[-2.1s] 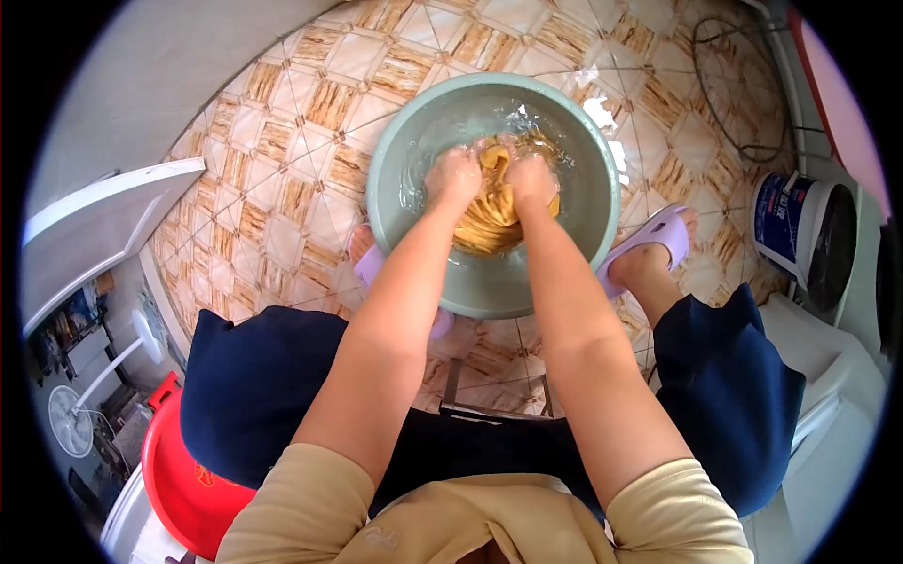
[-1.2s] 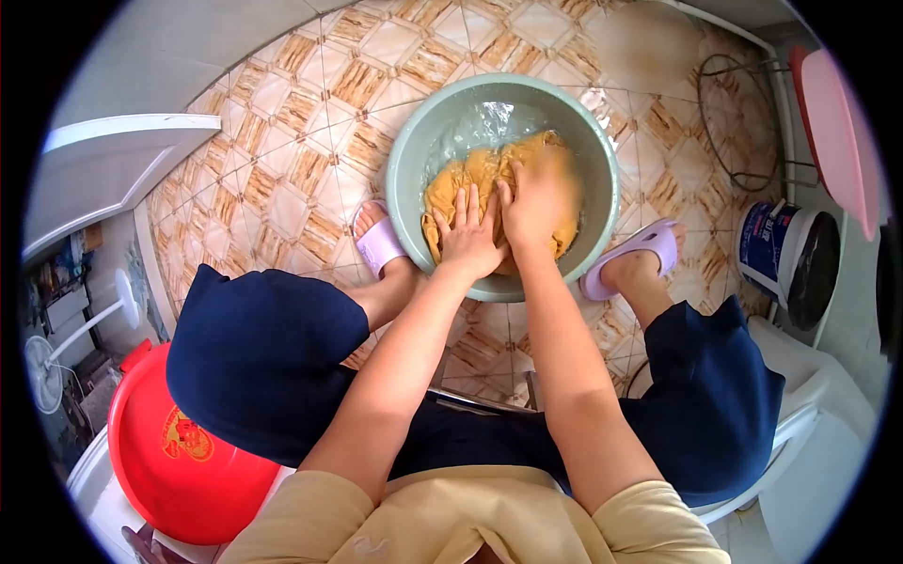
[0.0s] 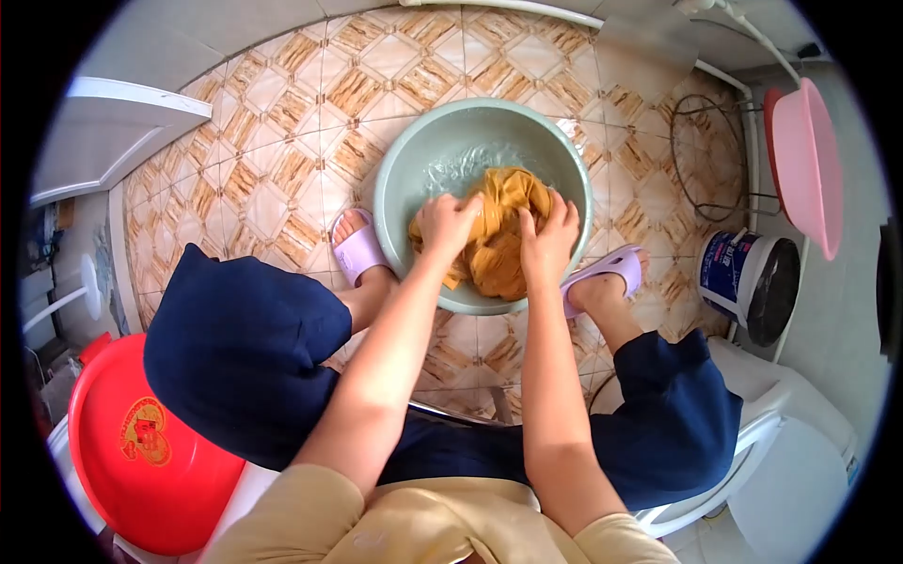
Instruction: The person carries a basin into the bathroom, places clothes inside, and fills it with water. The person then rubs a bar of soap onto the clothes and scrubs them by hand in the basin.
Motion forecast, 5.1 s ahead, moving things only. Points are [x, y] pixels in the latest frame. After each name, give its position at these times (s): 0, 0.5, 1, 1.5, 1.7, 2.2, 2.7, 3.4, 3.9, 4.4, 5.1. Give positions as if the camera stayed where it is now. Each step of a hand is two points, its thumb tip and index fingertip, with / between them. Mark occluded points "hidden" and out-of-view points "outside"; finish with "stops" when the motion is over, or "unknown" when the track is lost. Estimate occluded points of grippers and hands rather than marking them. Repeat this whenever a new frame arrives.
mustard yellow garment: [497, 231] [479, 210] [480, 212] [481, 238] [480, 236] [484, 222] [496, 213] [487, 202] [496, 234] [494, 220] [475, 219]
left hand: [484, 203]/[462, 217] [462, 206]/[454, 184] [461, 171]/[452, 157] [471, 272]/[454, 228] [467, 266]/[431, 217] [472, 256]/[437, 217] [471, 254]/[449, 213] [476, 257]/[443, 211] [428, 183]/[449, 174] [431, 199]/[417, 198] [458, 186]/[452, 174]
right hand: [524, 213]/[551, 198] [484, 198]/[496, 178] [488, 166]/[494, 164] [463, 207]/[477, 187] [499, 209]/[511, 190] [480, 189]/[485, 179] [477, 224]/[490, 219] [495, 164]/[498, 167] [551, 195]/[513, 186] [564, 201]/[558, 184] [491, 189]/[500, 181]

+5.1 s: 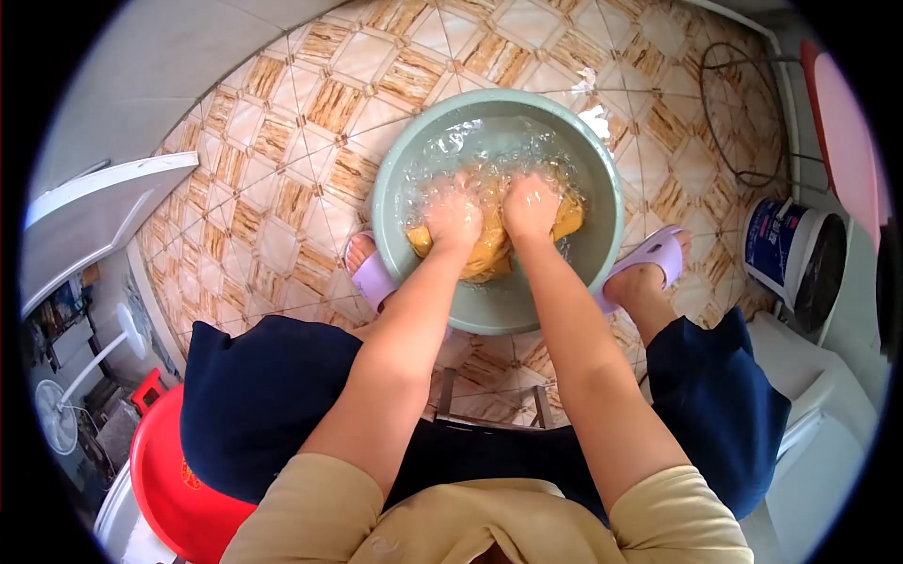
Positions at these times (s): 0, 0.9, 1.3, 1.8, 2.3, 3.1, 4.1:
mustard yellow garment: [492, 224] [489, 240] [492, 224] [493, 220] [497, 235] [492, 203] [488, 207]
left hand: [467, 190]/[459, 177] [481, 249]/[452, 223] [470, 202]/[453, 188] [442, 197]/[443, 218] [452, 257]/[435, 232] [530, 297]/[494, 243] [508, 279]/[492, 248]
right hand: [506, 188]/[515, 177] [496, 248]/[517, 231] [496, 224]/[513, 209] [542, 169]/[538, 166] [543, 218]/[571, 190] [510, 173]/[522, 159] [481, 165]/[492, 167]

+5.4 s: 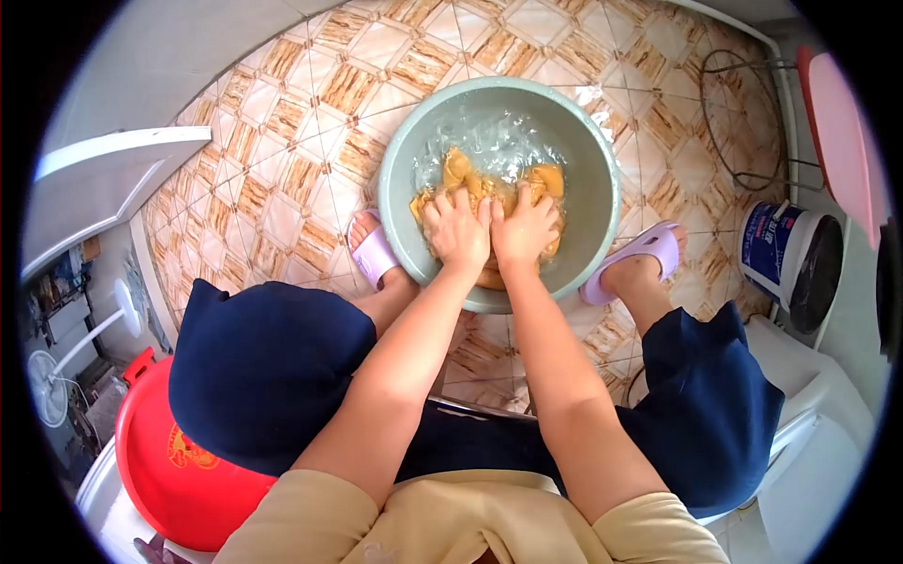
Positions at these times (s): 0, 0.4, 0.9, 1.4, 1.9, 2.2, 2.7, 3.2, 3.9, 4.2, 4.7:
mustard yellow garment: [491, 211] [488, 210] [511, 200] [489, 195] [495, 191] [480, 204] [503, 232] [513, 230] [491, 215] [486, 227] [486, 220]
left hand: [487, 201]/[461, 187] [479, 157]/[466, 178] [437, 172]/[419, 202] [484, 225]/[473, 191] [482, 205]/[471, 173] [426, 165]/[447, 180] [483, 222]/[492, 204] [481, 220]/[482, 154] [512, 258]/[498, 227] [511, 263]/[497, 241] [505, 264]/[493, 239]
right hand: [498, 202]/[524, 185] [502, 158]/[512, 164] [602, 173]/[592, 199] [493, 204]/[505, 195] [507, 163]/[513, 158] [466, 228]/[470, 222] [532, 192]/[529, 196] [508, 195]/[518, 158] [511, 153]/[509, 142] [507, 243]/[501, 227] [459, 163]/[467, 160]

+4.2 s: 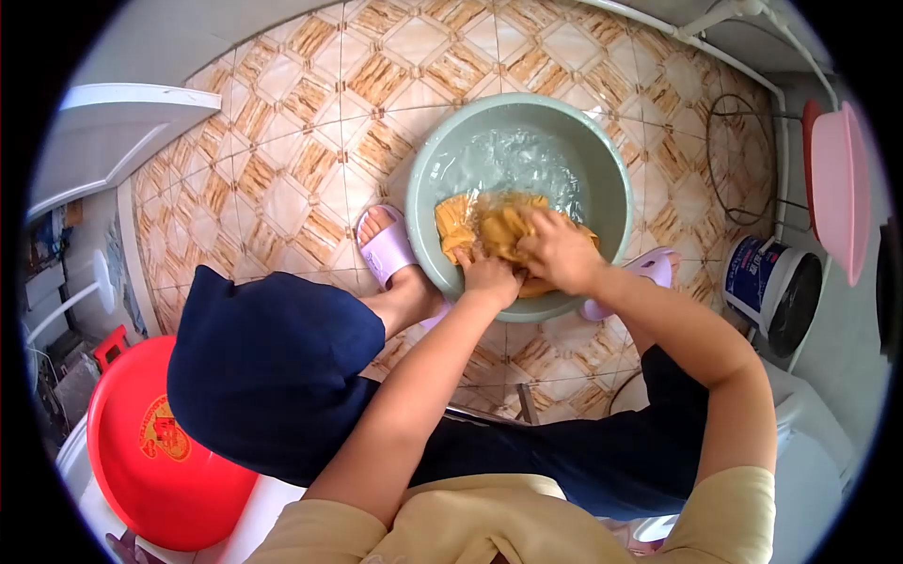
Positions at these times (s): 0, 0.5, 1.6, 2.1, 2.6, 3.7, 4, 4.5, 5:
mustard yellow garment: [505, 237] [502, 230] [513, 236] [502, 232] [531, 228] [513, 216] [627, 343] [584, 232] [510, 218]
left hand: [523, 274]/[508, 251] [516, 274]/[504, 248] [514, 275]/[503, 252] [504, 274]/[496, 255] [521, 269]/[490, 215] [466, 163]/[472, 141] [665, 316]/[683, 264] [514, 279]/[515, 203] [497, 241]/[471, 204]
right hand: [528, 254]/[523, 238] [483, 171]/[489, 169] [535, 221]/[532, 217] [491, 191]/[498, 190] [587, 179]/[578, 183] [594, 236]/[588, 225] [571, 380]/[718, 248] [606, 227]/[603, 196] [541, 188]/[561, 167]

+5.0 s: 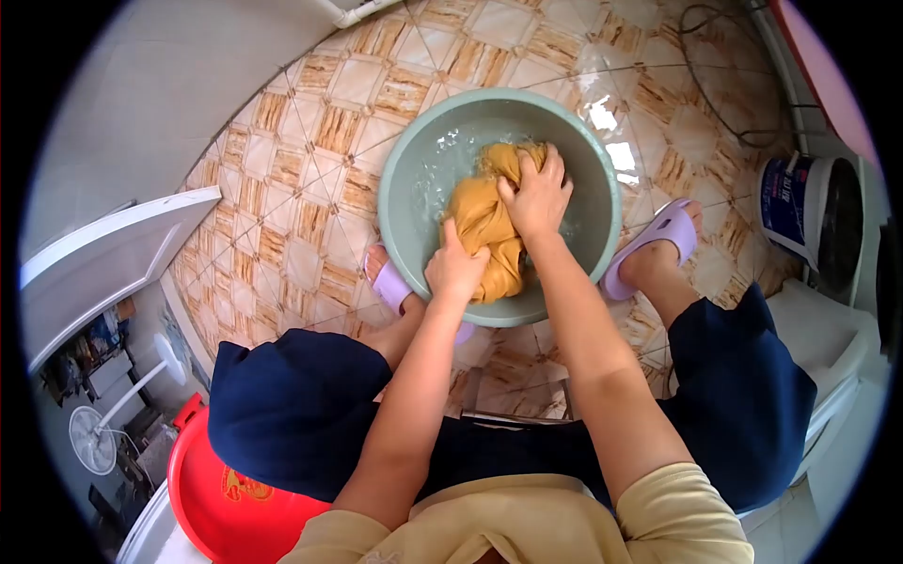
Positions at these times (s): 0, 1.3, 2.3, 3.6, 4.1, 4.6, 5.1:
mustard yellow garment: [491, 221] [485, 216] [502, 208] [476, 291] [492, 217] [468, 213] [479, 217]
left hand: [484, 249]/[450, 220] [514, 282]/[501, 241] [509, 264]/[509, 227] [446, 229]/[482, 216] [482, 258]/[475, 228] [483, 240]/[467, 214] [447, 227]/[442, 231]
right hand: [513, 181]/[526, 153] [475, 160]/[488, 156] [508, 189]/[518, 176] [405, 387]/[428, 381] [529, 197]/[542, 170] [468, 178]/[482, 180] [514, 220]/[538, 200]

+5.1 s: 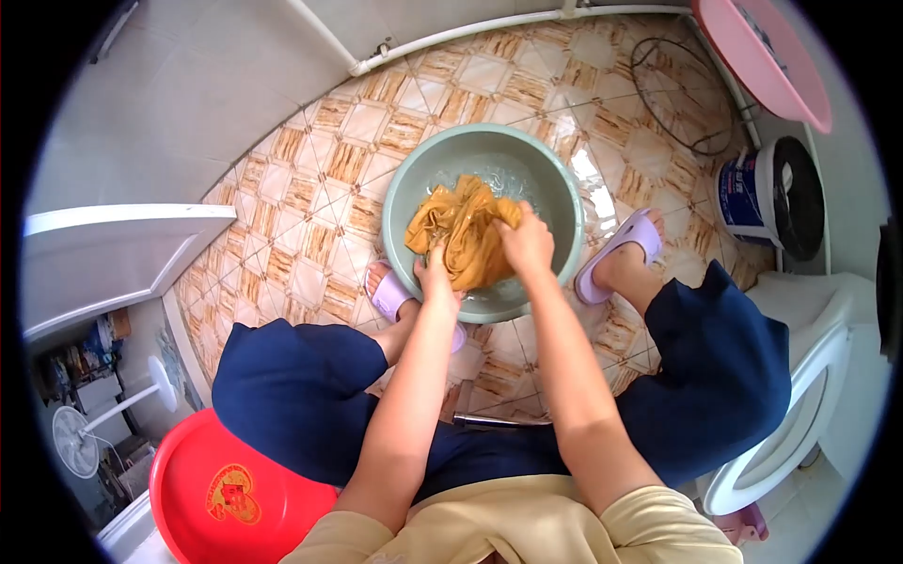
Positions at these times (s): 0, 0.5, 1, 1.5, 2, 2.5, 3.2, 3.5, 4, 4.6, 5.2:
mustard yellow garment: [466, 230] [434, 267] [505, 261] [497, 244] [445, 255] [483, 250] [469, 251] [459, 228] [493, 244] [461, 234] [463, 233]
green plastic basin: [483, 223] [483, 223] [483, 223] [483, 223] [483, 223] [483, 223] [483, 223] [483, 223] [472, 228] [515, 229] [562, 185]
left hand: [439, 242]/[435, 251] [447, 224]/[479, 217] [467, 274]/[493, 260] [440, 248]/[478, 244] [394, 235]/[415, 204] [462, 282]/[459, 230] [410, 248]/[427, 235] [393, 237]/[418, 218] [422, 245]/[420, 224] [384, 238]/[405, 214] [392, 240]/[409, 221]
right hand: [493, 223]/[512, 208] [402, 354]/[415, 321] [568, 208]/[546, 195] [538, 216]/[525, 199] [473, 266]/[479, 241] [512, 224]/[496, 218] [539, 215]/[527, 219] [595, 252]/[586, 260] [558, 224]/[554, 215] [567, 206]/[565, 213] [550, 230]/[578, 245]

